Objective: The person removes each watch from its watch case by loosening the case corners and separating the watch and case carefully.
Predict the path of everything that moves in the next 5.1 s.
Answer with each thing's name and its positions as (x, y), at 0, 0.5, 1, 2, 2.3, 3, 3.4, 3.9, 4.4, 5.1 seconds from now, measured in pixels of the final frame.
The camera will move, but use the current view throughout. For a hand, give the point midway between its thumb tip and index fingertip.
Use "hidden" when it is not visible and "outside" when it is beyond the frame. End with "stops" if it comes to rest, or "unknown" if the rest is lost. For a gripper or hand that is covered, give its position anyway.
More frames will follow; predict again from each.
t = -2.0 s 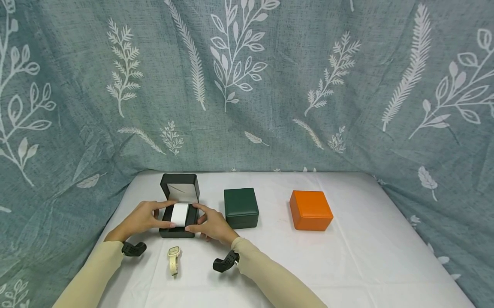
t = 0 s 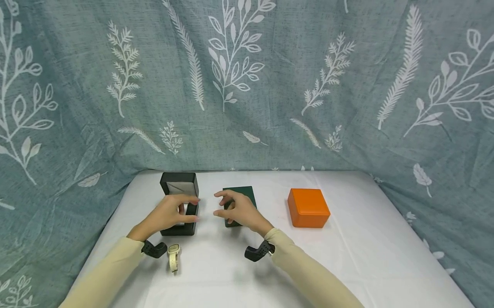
left hand: (207, 208) (222, 204) (228, 202) (233, 201) (234, 201) (234, 202) (236, 205) stops
right hand: (220, 202) (238, 198) (250, 198) (256, 202) (256, 202) (256, 204) (256, 204) (256, 204) (256, 201) (256, 196)

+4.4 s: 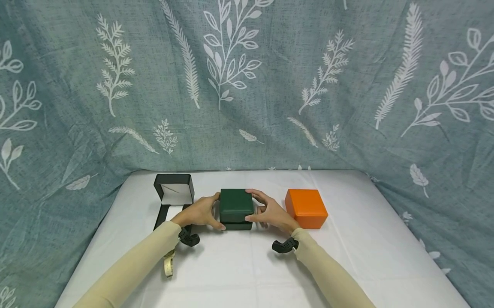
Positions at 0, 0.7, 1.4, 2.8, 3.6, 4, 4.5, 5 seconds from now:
right hand: (253, 202) (253, 196) (253, 194) (257, 177) (258, 177) (258, 185) (256, 196) (253, 206)

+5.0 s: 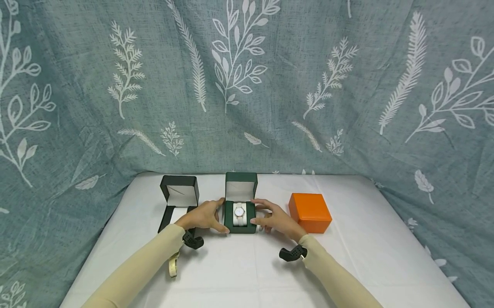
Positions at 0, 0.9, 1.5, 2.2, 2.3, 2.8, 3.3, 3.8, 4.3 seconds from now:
left hand: (233, 211) (234, 211) (235, 209) (244, 211) stops

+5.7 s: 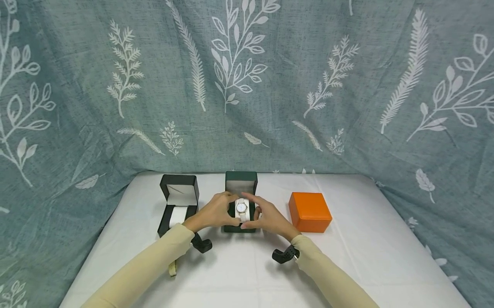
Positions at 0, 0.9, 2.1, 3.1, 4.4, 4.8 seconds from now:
round-faced watch with white strap: (242, 209) (243, 206) (246, 207) (245, 206) (252, 203) (252, 205)

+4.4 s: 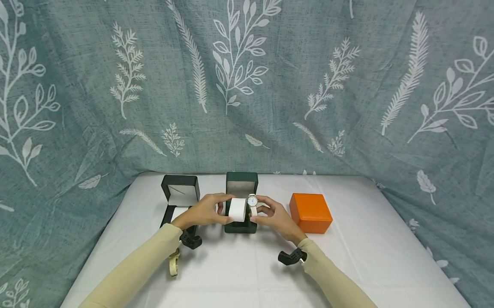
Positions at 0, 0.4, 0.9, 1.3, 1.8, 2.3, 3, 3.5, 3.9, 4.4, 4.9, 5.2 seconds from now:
round-faced watch with white strap: (252, 204) (253, 206) (251, 210) (249, 213) (247, 225) (244, 238) (243, 249) (241, 253) stops
right hand: (257, 206) (257, 210) (256, 217) (256, 220) (255, 232) (253, 245) (250, 254) (248, 255) (248, 257) (250, 256) (252, 252) (257, 245)

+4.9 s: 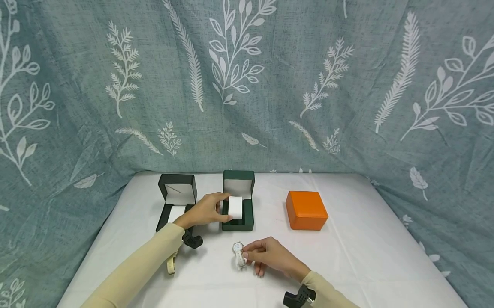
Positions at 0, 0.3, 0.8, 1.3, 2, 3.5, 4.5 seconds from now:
right hand: (249, 249) (254, 243) (257, 223) (258, 213) (254, 209) stops

